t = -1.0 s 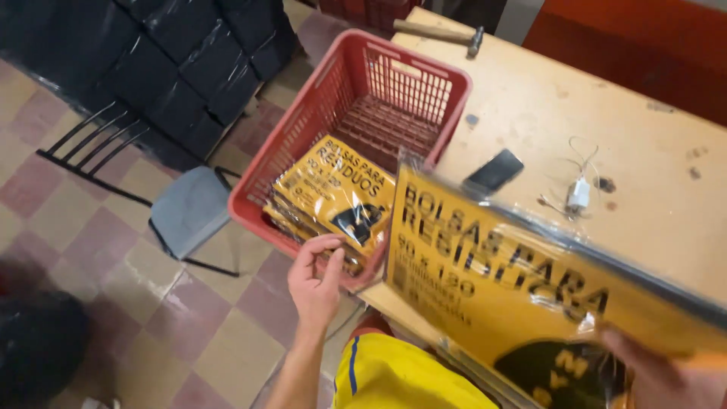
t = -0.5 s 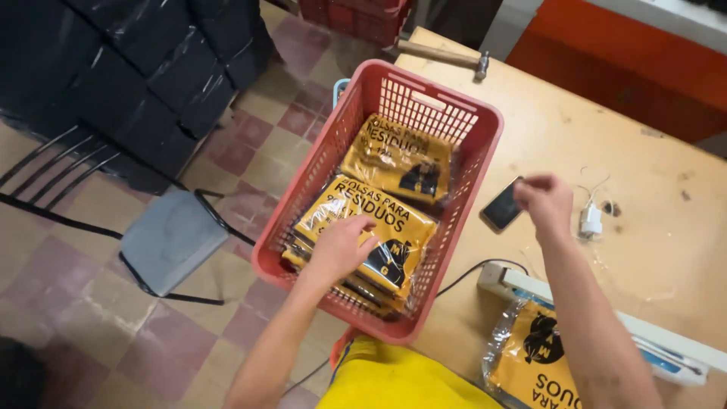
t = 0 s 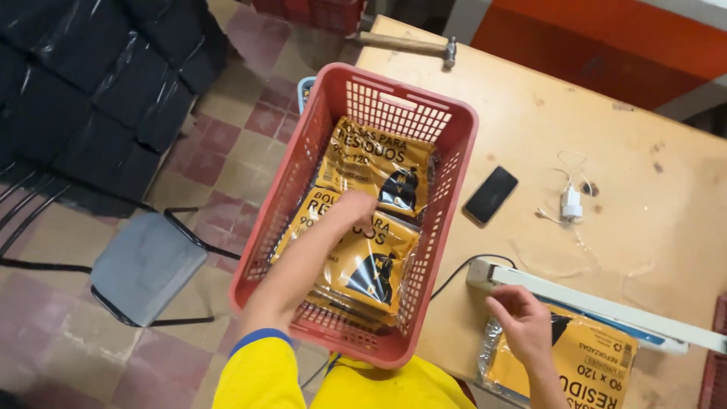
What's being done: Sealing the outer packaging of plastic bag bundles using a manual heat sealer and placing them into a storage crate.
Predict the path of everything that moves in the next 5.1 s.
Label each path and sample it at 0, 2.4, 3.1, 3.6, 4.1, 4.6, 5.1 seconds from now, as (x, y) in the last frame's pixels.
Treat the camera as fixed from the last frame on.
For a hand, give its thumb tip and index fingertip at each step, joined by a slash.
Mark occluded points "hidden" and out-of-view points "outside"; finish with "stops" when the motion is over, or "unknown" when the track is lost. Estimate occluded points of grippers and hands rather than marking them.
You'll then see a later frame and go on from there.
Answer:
left hand: (371, 239)/(366, 217) outside outside outside outside/(618, 391) outside (599, 374)/(603, 379)
right hand: (488, 302)/(488, 295) outside unknown

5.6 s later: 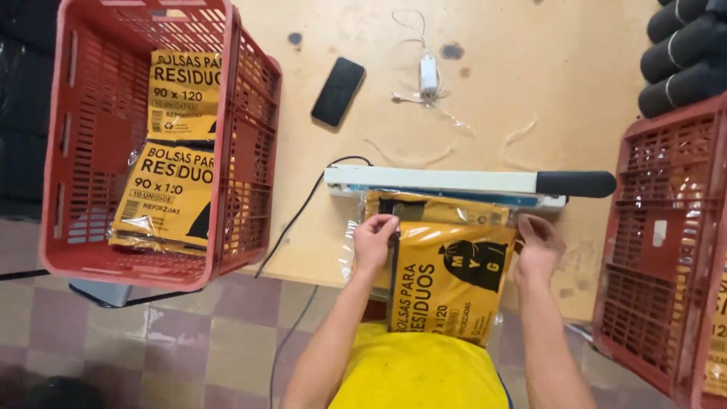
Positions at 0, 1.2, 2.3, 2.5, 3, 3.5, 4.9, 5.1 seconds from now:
yellow garbage bag package: (451, 278) (437, 263) (441, 254) (443, 250) (444, 250) (442, 260) (322, 372) (255, 350)
left hand: (399, 220)/(397, 218) (390, 198)/(389, 200) (386, 201)/(385, 206) (386, 202)/(385, 208) (386, 200)/(385, 203) (389, 202)/(387, 210) (360, 354)/(365, 332) (287, 343)/(271, 334)
right hand: (519, 215)/(522, 218) (498, 200)/(502, 204) (528, 155)/(563, 143) (525, 152)/(558, 142) (525, 153)/(551, 147) (524, 153)/(549, 147) (386, 359)/(366, 303) (359, 322)/(363, 317)

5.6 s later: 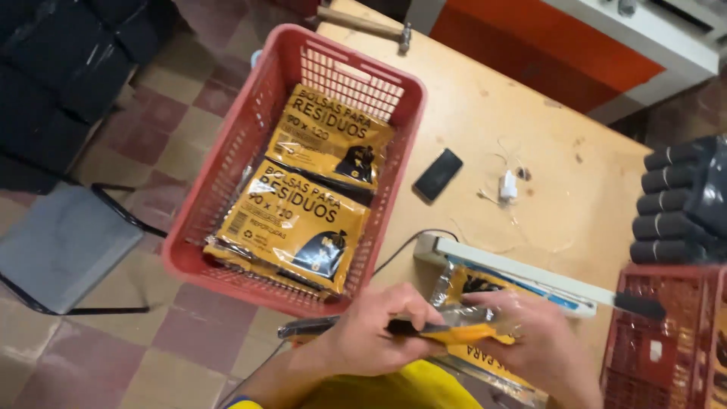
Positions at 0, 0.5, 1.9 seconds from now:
yellow garbage bag package: (420, 333) (409, 265) (405, 138)
left hand: (441, 351)/(417, 329) (183, 248)/(234, 210) (410, 247)/(415, 246)
right hand: (472, 342)/(466, 310) (482, 285)/(483, 269) (522, 326)/(521, 324)

